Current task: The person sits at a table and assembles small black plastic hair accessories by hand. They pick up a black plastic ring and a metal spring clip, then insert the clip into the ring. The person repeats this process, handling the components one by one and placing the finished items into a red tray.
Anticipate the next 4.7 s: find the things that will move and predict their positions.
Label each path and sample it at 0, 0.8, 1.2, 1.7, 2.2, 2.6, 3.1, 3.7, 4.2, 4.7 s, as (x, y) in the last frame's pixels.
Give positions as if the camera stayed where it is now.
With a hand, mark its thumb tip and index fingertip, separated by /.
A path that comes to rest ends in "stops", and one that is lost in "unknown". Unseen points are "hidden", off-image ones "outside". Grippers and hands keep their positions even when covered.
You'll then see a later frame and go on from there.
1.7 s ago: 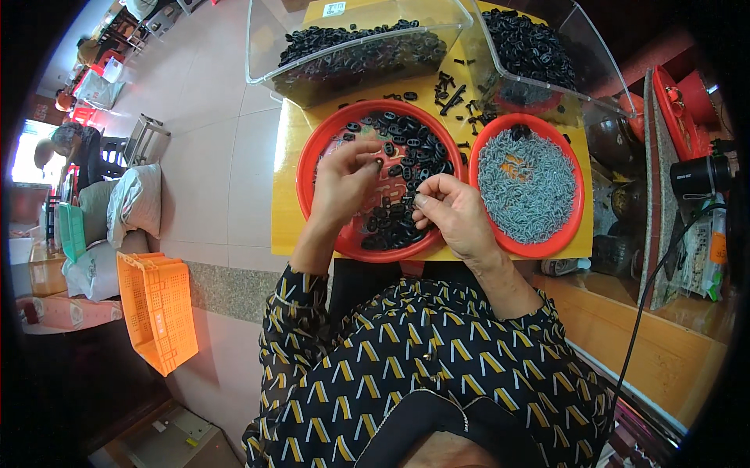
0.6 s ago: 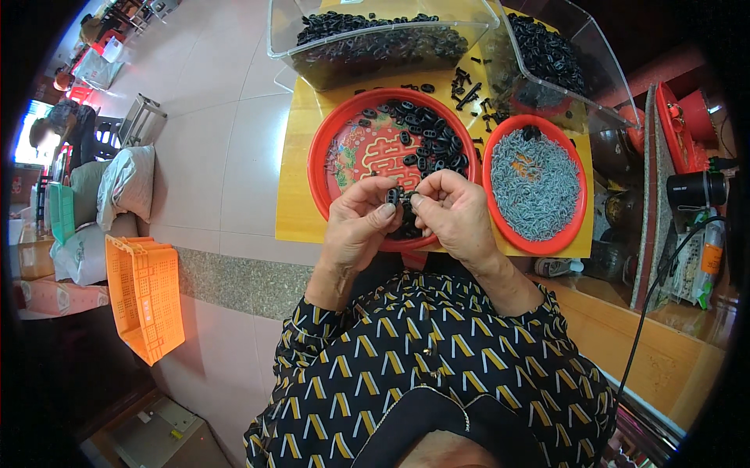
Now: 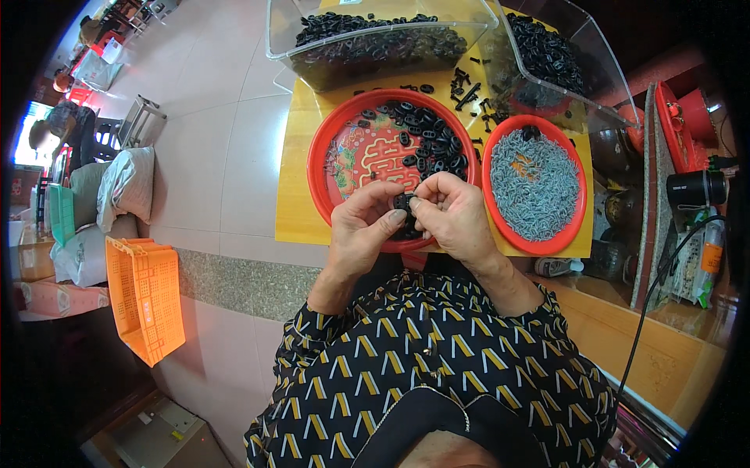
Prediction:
black oval plastic ring: (401, 202) (397, 205) (394, 199) (390, 197) (409, 203) (407, 203) (396, 204) (401, 207) (404, 212) (409, 218)
small black plastic insert: (411, 198) (405, 200) (411, 200) (412, 200) (413, 197) (415, 195) (413, 197) (415, 203) (412, 205) (416, 215)
left hand: (403, 214)/(401, 189) (400, 214)/(398, 191) (396, 209)/(395, 186) (386, 205)/(387, 184) (403, 206)/(406, 200) (400, 204)/(404, 195) (397, 215)/(398, 189) (402, 219)/(401, 193) (404, 221)/(406, 195) (406, 225)/(411, 200)
right hand: (413, 201)/(416, 198) (413, 202)/(408, 199) (417, 206)/(413, 193) (419, 205)/(419, 190) (418, 197)/(412, 196) (419, 198)/(416, 194) (420, 204)/(420, 196) (418, 209)/(420, 204) (418, 211)/(416, 205) (421, 214)/(417, 209)

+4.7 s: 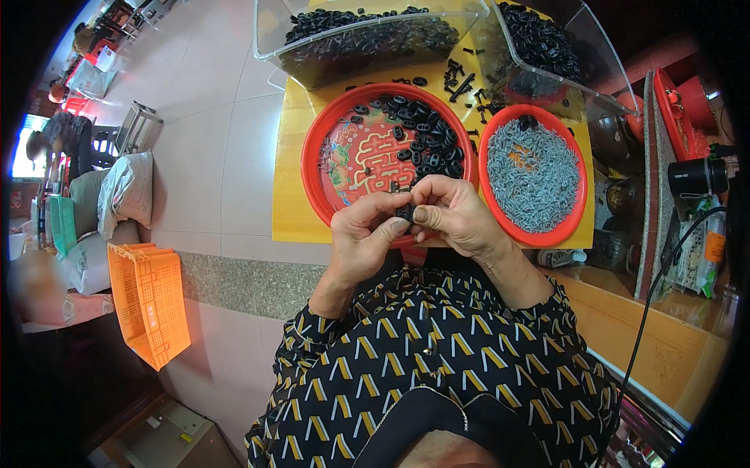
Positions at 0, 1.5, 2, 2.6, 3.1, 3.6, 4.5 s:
small black plastic insert: hidden hidden hidden hidden (406, 175) (403, 191) (393, 196)
left hand: (402, 220)/(406, 195) (352, 184)/(350, 173) (362, 178)/(365, 163) (353, 133)/(351, 127) (360, 158)/(365, 149) (368, 182)/(372, 180) (376, 197)/(381, 194)
right hand: (416, 209)/(413, 204) (425, 146)/(427, 139) (366, 123)/(363, 119) (384, 139)/(378, 131) (411, 177)/(408, 170) (413, 196)/(402, 187) (397, 202)/(395, 197)

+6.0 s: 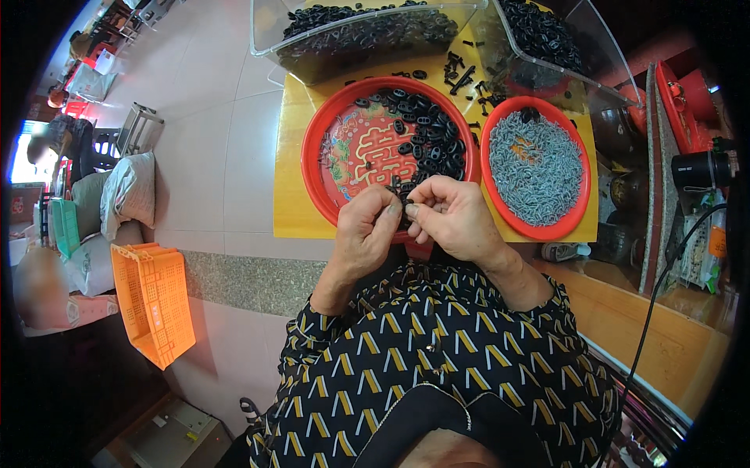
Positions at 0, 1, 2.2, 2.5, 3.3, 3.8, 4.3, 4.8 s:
black oval plastic ring: hidden hidden (404, 150) (377, 194) (390, 197) (382, 201) (387, 204) (368, 198)
small black plastic insert: (407, 205) (410, 201) (439, 174) (404, 187) (405, 178) (417, 184) (410, 200) (431, 184)
left hand: (394, 205)/(394, 211) (399, 205)/(402, 204) (399, 151)/(389, 137) (374, 200)/(370, 181) (393, 209)/(392, 188) (385, 215)/(376, 186) (392, 223)/(384, 191) (373, 209)/(367, 187)
right hand: (409, 207)/(410, 204) (415, 204)/(412, 201) (442, 177)/(439, 174) (408, 193)/(407, 190) (412, 179)/(410, 176) (423, 185)/(419, 182) (412, 206)/(412, 201) (432, 190)/(432, 188)

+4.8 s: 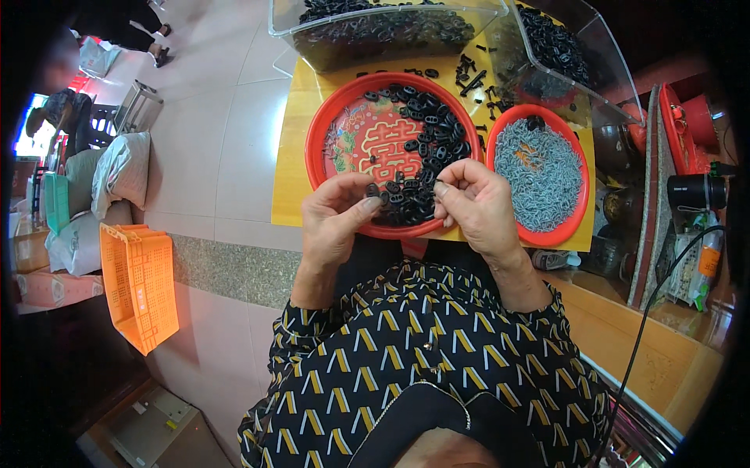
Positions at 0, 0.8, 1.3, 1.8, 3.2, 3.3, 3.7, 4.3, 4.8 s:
black oval plastic ring: (373, 191) hidden hidden hidden hidden hidden (359, 170) stops
small black plastic insert: (437, 181) (407, 157) (418, 173) (424, 172) (400, 193) (399, 193) (403, 199) (414, 185) (411, 195)
left hand: (378, 202)/(373, 180) (361, 175)/(362, 165) (380, 163)/(377, 150) (380, 161)/(384, 148) (384, 196)/(379, 178) (385, 197)/(381, 179) (395, 203)/(393, 193) (402, 197)/(401, 174) (400, 200)/(398, 201)
right hand: (438, 187)/(438, 185) (414, 160)/(412, 156) (422, 177)/(421, 172) (426, 176)/(425, 170) (403, 200)/(405, 197) (403, 201)/(405, 198) (408, 202)/(410, 204) (418, 189)/(416, 188) (416, 199)/(415, 199)

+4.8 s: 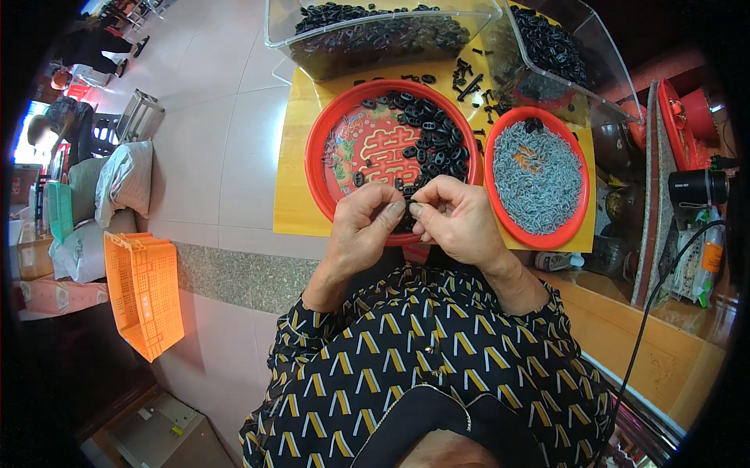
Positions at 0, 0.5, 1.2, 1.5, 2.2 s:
small black plastic insert: (410, 202) (410, 196) (412, 191) (414, 195) (426, 184)
left hand: (399, 207)/(397, 208) (402, 199)/(401, 202) (403, 197)/(407, 198) (405, 198)/(406, 202) (356, 181)/(354, 171)
right hand: (415, 205)/(414, 206) (412, 201)/(410, 198) (415, 198)/(415, 194) (417, 199)/(416, 198) (429, 188)/(428, 183)

